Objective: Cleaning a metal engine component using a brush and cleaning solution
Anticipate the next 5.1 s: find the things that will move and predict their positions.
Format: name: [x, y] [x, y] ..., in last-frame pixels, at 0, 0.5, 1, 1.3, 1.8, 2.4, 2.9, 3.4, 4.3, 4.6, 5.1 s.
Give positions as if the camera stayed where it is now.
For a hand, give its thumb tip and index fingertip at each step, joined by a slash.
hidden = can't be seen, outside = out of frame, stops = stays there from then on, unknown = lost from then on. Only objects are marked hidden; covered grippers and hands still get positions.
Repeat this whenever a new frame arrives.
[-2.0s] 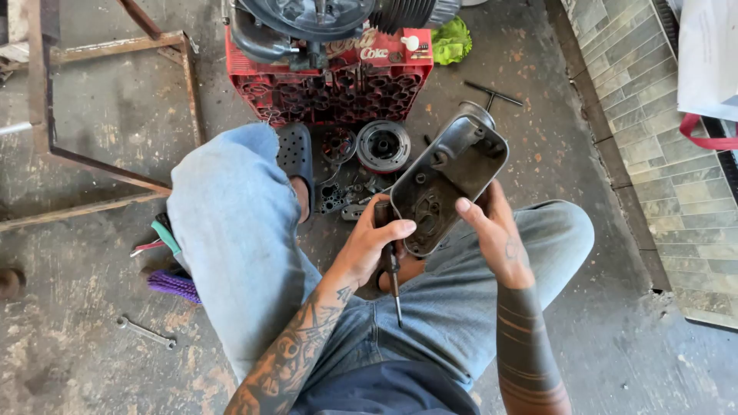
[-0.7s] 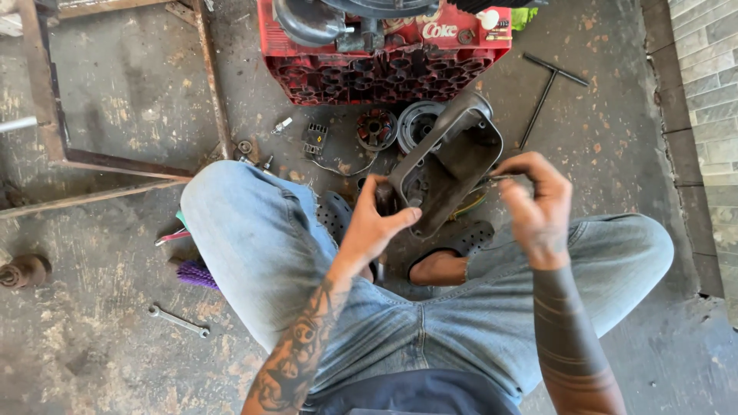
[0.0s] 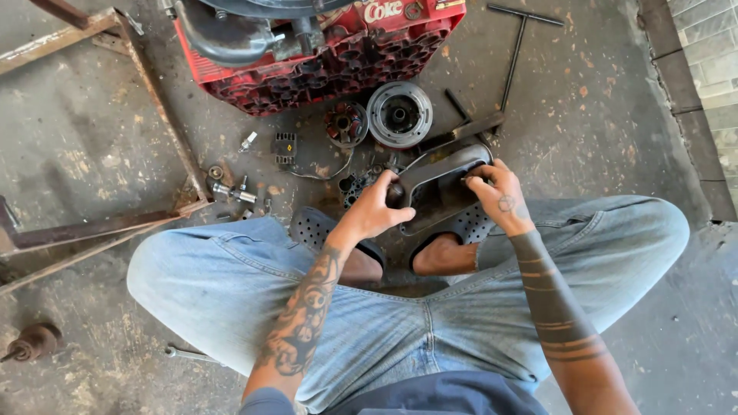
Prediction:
grey cast metal engine housing: [442, 187] [460, 188] [450, 193] [450, 191] [449, 186] [458, 188] stops
metal impact screwdriver: [395, 195] [423, 192] [412, 196] [415, 187] [356, 146] [311, 151] [325, 147] [372, 151] [399, 177] [444, 127] [500, 134]
left hand: [417, 215]/[405, 187] [435, 202]/[425, 196] [420, 198]/[414, 193] [423, 193]/[416, 188] [370, 152]/[367, 144] [292, 131]/[289, 134] [305, 126]/[305, 128] [351, 140]/[348, 137] [386, 164]/[377, 185] [379, 159]/[379, 169] [373, 189]/[364, 184]
right hand: [469, 183]/[467, 182] [479, 185]/[481, 187] [466, 183]/[469, 185] [467, 180]/[471, 182] [472, 178]/[474, 179] [418, 147]/[424, 140] [404, 131]/[409, 124] [403, 169]/[401, 164] [408, 187]/[416, 178] [454, 142]/[456, 140] [498, 141]/[502, 146]

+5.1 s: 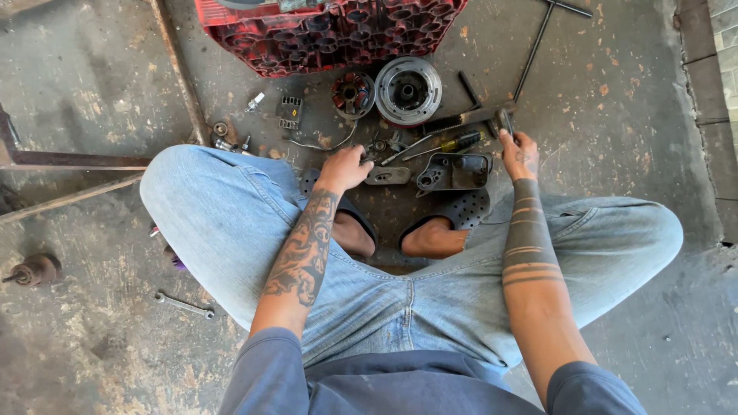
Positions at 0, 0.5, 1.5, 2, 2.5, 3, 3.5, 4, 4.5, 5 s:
grey cast metal engine housing: [453, 173] [453, 173] [453, 175] [452, 173] [450, 171] [454, 170] [452, 176] [451, 173] [451, 153] [451, 134]
metal impact screwdriver: [505, 124] [507, 156] hidden hidden hidden hidden hidden hidden hidden hidden
left hand: [370, 166]/[362, 161] [370, 168]/[361, 161] [357, 165]/[347, 147] [354, 181]/[341, 146] [358, 180]/[342, 148] [352, 184]/[343, 157] [353, 173]/[339, 145] [344, 178]/[340, 152] [341, 171]/[336, 144] [378, 135]/[371, 121]
right hand: [503, 131]/[506, 137] [511, 167]/[516, 159] [474, 152]/[487, 152] [487, 164]/[494, 148] [482, 166]/[494, 149] [482, 164]/[498, 147] [490, 165]/[497, 153] [486, 158]/[495, 149] [498, 148]/[507, 139] [492, 139]/[495, 133]

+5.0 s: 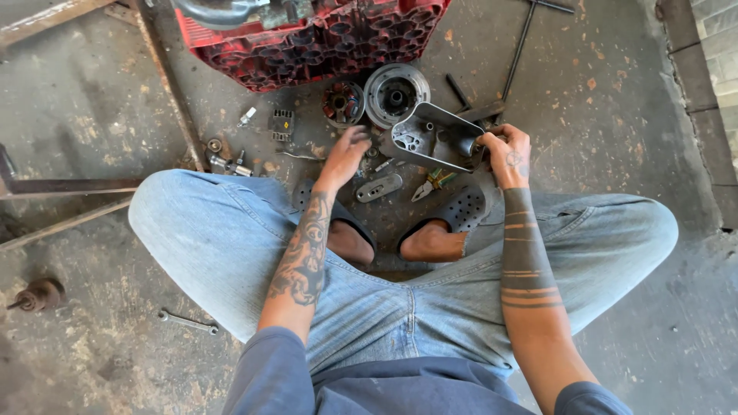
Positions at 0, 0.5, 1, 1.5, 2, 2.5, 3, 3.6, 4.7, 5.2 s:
grey cast metal engine housing: [438, 137] [417, 124] [406, 133] [386, 123] [284, 146] [254, 153] [247, 156] [163, 171] [301, 166] [318, 125]
flat wire brush with black handle: [477, 113] [477, 113] [477, 113] [477, 113] [477, 113] [477, 113] [438, 130] [433, 136] hidden hidden
left hand: [371, 142]/[364, 129] [381, 136]/[375, 121] [356, 121]/[361, 105] [360, 137]/[376, 114] [237, 148]/[271, 129] [199, 167]/[261, 135] [195, 171]/[259, 139] [104, 195]/[166, 135] [254, 166]/[296, 149] [268, 120]/[315, 109]
right hand: [483, 140]/[486, 134] [477, 128]/[492, 113] [486, 132]/[445, 134] [398, 183]/[423, 133] [482, 122]/[490, 107] [471, 160]/[478, 144] [478, 153]/[475, 120] [485, 148]/[486, 131] [513, 123]/[450, 111] [388, 205]/[395, 152]

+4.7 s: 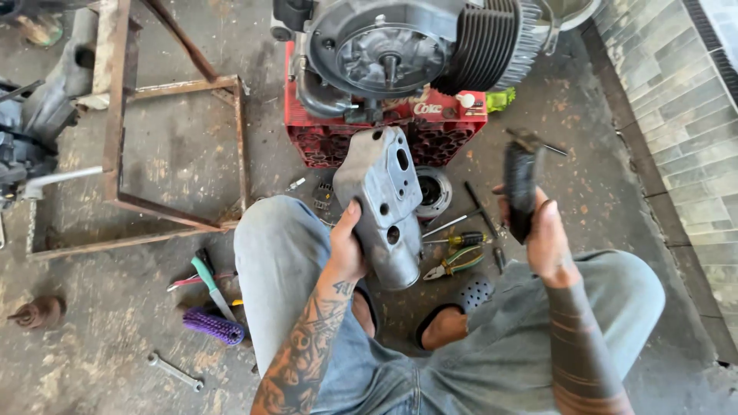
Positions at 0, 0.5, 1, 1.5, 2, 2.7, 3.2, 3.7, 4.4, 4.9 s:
grey cast metal engine housing: [383, 205] [411, 176] [412, 197] [423, 186] [411, 184] [397, 179] [418, 189] [433, 207] stops
flat wire brush with black handle: [520, 187] [440, 236] [425, 272] [498, 255] [529, 220] [484, 237] [449, 259] [525, 200] [561, 186] [544, 208]
left hand: [353, 196]/[380, 195] [381, 165]/[409, 166] [382, 174]/[409, 178] [394, 169]/[422, 171] [369, 164]/[409, 161] [356, 165]/[398, 157] [379, 177]/[402, 177] [410, 187]/[430, 199] [422, 207]/[438, 213] [419, 223]/[435, 196]
right hand: [543, 198]/[494, 190] [448, 241]/[460, 203] [448, 230]/[454, 209] [467, 218]/[478, 204] [488, 207]/[494, 196] [469, 223]/[478, 206] [438, 249]/[451, 228] [506, 199]/[514, 189] [524, 194]/[530, 185] [499, 212]/[508, 202]

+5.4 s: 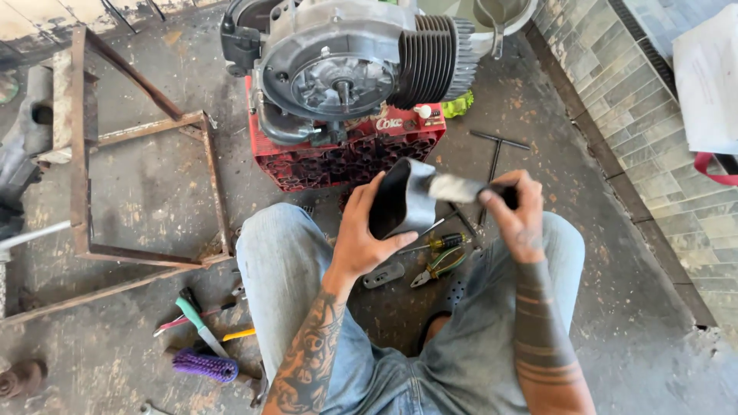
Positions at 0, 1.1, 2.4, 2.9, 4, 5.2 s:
grey cast metal engine housing: [402, 202] [411, 220] [426, 229] [424, 230] [413, 217] [409, 218]
flat wire brush with black handle: [468, 190] [467, 203] [463, 234] [475, 201] [428, 236] [462, 194]
left hand: [416, 240]/[383, 173] [417, 254]/[397, 188] [406, 260]/[411, 202] [405, 261]/[410, 203] [419, 257]/[397, 191] [415, 255]/[393, 185]
right hand: [481, 198]/[491, 188] [477, 205]/[483, 195] [471, 211]/[471, 211] [481, 184]/[484, 191] [436, 223]/[449, 214] [476, 184]/[480, 189]

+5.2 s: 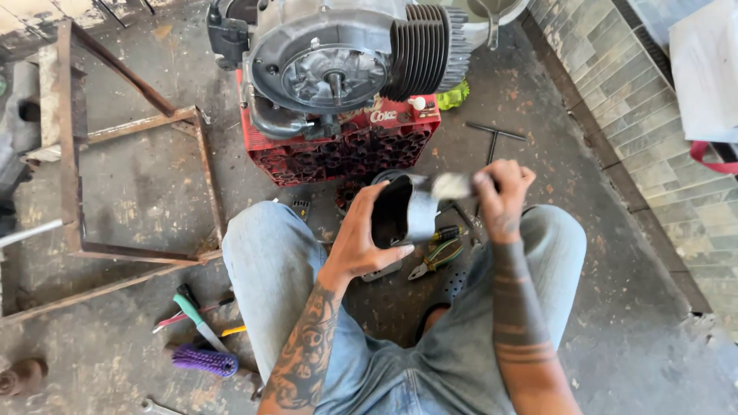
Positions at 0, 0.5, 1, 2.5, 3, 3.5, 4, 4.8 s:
grey cast metal engine housing: [405, 212] [399, 210] [399, 209] [397, 209] [396, 208] [400, 233] [391, 227] [392, 220]
flat wire brush with black handle: [459, 186] [428, 224] [447, 188] [451, 184] [428, 224] [452, 189] [421, 231] [409, 235]
left hand: [411, 249]/[388, 179] [409, 254]/[384, 181] [408, 245]/[384, 178] [409, 245]/[381, 178] [408, 248]/[384, 179] [394, 232]/[399, 191] [361, 202]/[383, 211] [361, 197]/[382, 202]
right hand: [472, 175]/[477, 180] [439, 216]/[446, 205] [454, 190]/[465, 180] [457, 186]/[466, 182] [438, 217]/[445, 206] [461, 192]/[462, 188] [426, 230]/[441, 211] [415, 232]/[432, 217]

